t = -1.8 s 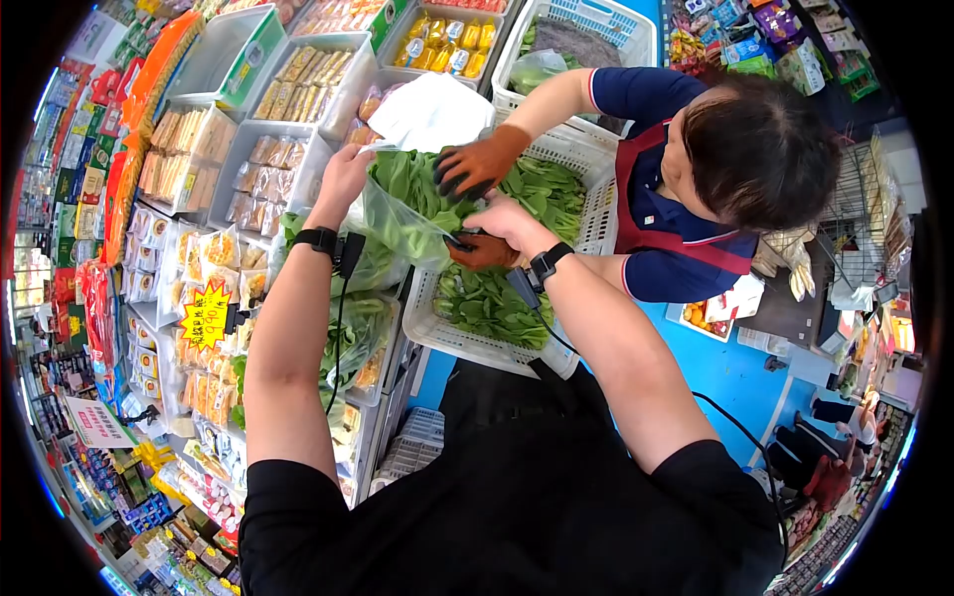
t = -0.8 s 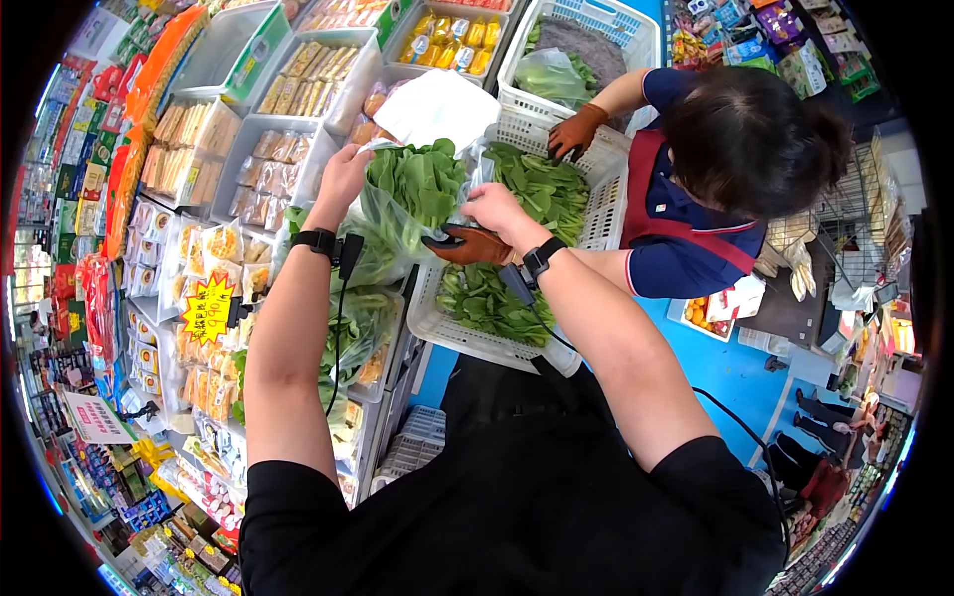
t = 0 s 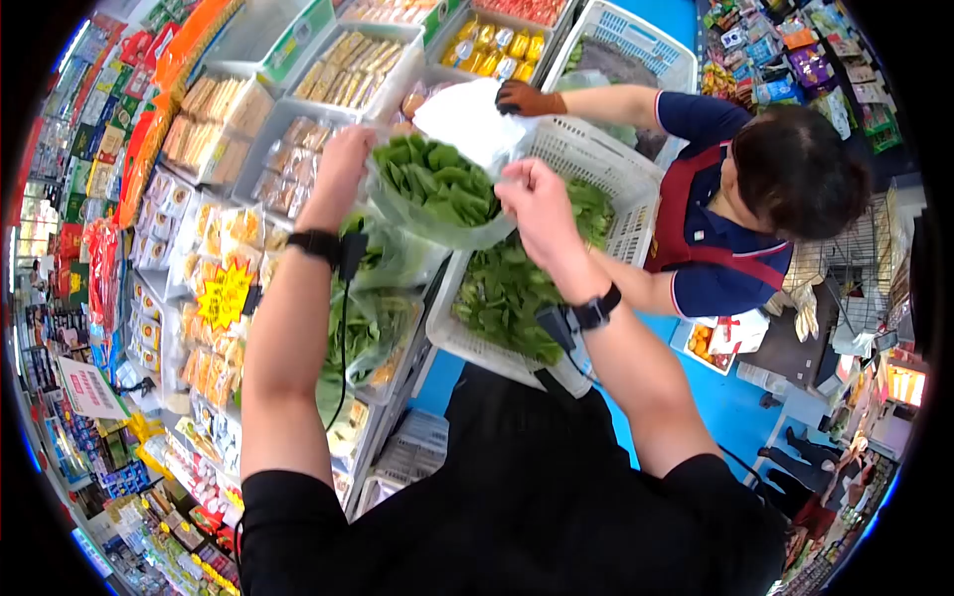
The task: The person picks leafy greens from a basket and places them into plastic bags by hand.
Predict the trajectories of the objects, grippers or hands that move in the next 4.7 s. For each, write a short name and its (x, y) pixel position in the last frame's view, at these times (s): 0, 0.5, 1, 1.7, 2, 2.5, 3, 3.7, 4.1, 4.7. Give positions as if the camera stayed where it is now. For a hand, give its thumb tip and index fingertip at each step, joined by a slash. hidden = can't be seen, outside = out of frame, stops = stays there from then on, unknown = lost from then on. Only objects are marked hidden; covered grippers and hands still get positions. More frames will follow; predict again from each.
clear plastic bag full of leafy greens: (435, 188) (399, 149) (391, 191) (401, 190) stops
left hand: (374, 122)/(374, 136) (341, 122)/(343, 131) (318, 175)/(312, 171) (566, 333)/(561, 335) (581, 355)/(574, 352) (567, 395)/(560, 387) (557, 404)/(548, 395) (573, 393)/(564, 384) (571, 385)/(563, 378) (564, 386)/(552, 381)
right hand: (497, 186)/(501, 172) (431, 167)/(432, 159) (420, 258)/(423, 248) (587, 347)/(587, 337) (603, 354)/(600, 349) (618, 368)/(619, 369) (616, 360)/(611, 354) (619, 359)/(619, 357) (622, 365)/(620, 363) (610, 385)/(607, 382)

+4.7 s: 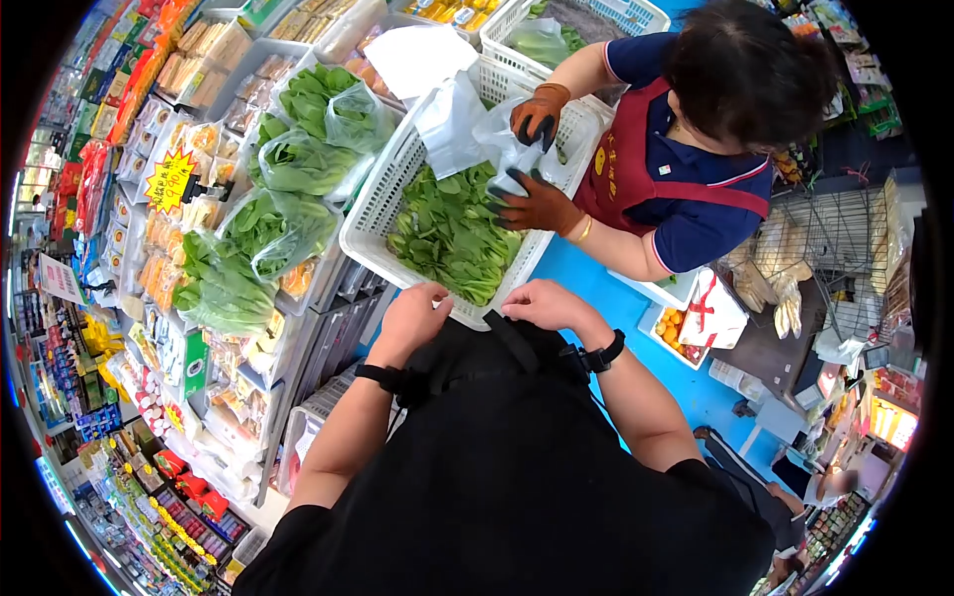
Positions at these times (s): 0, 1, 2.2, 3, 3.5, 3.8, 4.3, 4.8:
empty clear plastic bag: (514, 143) (465, 232) (435, 241) (443, 299) (430, 275) (417, 266) (443, 316) (360, 168)
left hand: (451, 297)/(442, 292) (441, 223)/(436, 227) (393, 250)/(396, 231) (380, 303)/(367, 299) (358, 315)/(348, 291) (353, 270)/(355, 276) (389, 339)/(389, 349) (358, 285)/(358, 286)
right hand: (506, 305)/(508, 305) (482, 304)/(493, 315) (457, 270)/(465, 255) (521, 275)/(513, 253) (503, 263)/(494, 239) (495, 235)/(476, 211) (504, 296)/(497, 289) (466, 255)/(457, 218)

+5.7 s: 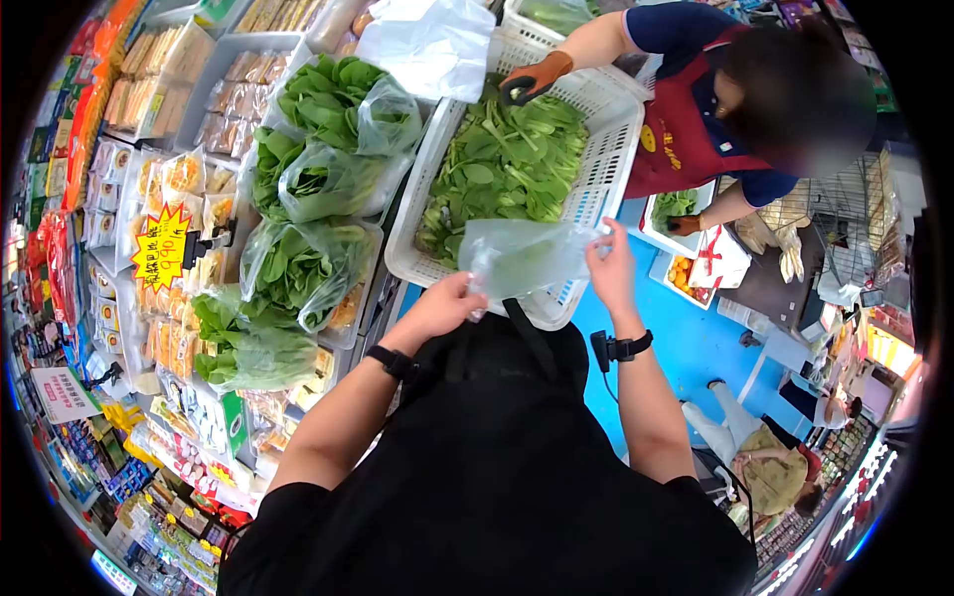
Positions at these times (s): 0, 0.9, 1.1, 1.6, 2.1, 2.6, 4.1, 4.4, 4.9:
empty clear plastic bag: (525, 256) (542, 230) (541, 223) (548, 230) (536, 232) (538, 237) (543, 233) stops
left hand: (484, 297)/(488, 284) (460, 272)/(455, 267) (445, 256)/(440, 259) (483, 236)/(470, 238) (473, 251)/(480, 252) (470, 194)/(453, 173) (454, 209)/(452, 212) (461, 171)/(454, 150) (461, 177)/(460, 159)
right hand: (590, 244)/(605, 217) (573, 233)/(575, 213) (537, 262)/(536, 249) (568, 294)/(565, 282) (545, 314)/(541, 296) (556, 313)/(554, 301) (565, 303)/(564, 292) (571, 308)/(571, 298) (572, 307)/(571, 297)

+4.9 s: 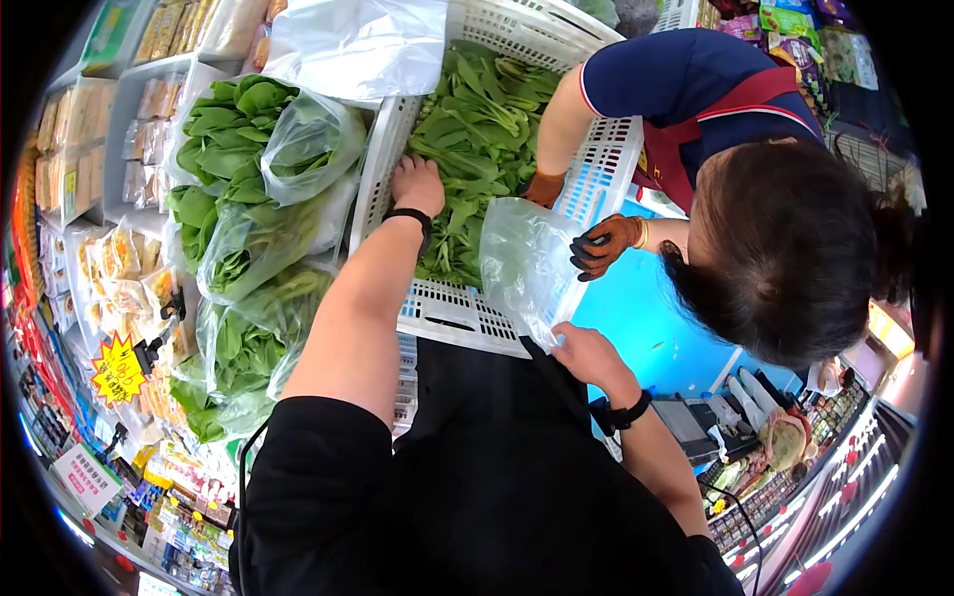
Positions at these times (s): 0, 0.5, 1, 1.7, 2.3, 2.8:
empty clear plastic bag: (529, 262) (530, 265) (552, 271) (542, 290) stops
leafy green stalk: hidden (454, 181) (482, 289) (608, 347) (609, 341) (550, 328)
left hand: (425, 179)/(423, 156) (432, 213)/(425, 212) (438, 309)/(431, 275) (538, 339)/(522, 316) (521, 351)/(514, 328) (533, 347)/(527, 332)
right hand: (558, 346)/(557, 330) (552, 344)/(552, 326) (502, 340)/(505, 296) (597, 348)/(596, 337) (604, 345)/(597, 332) (554, 335)/(553, 324)

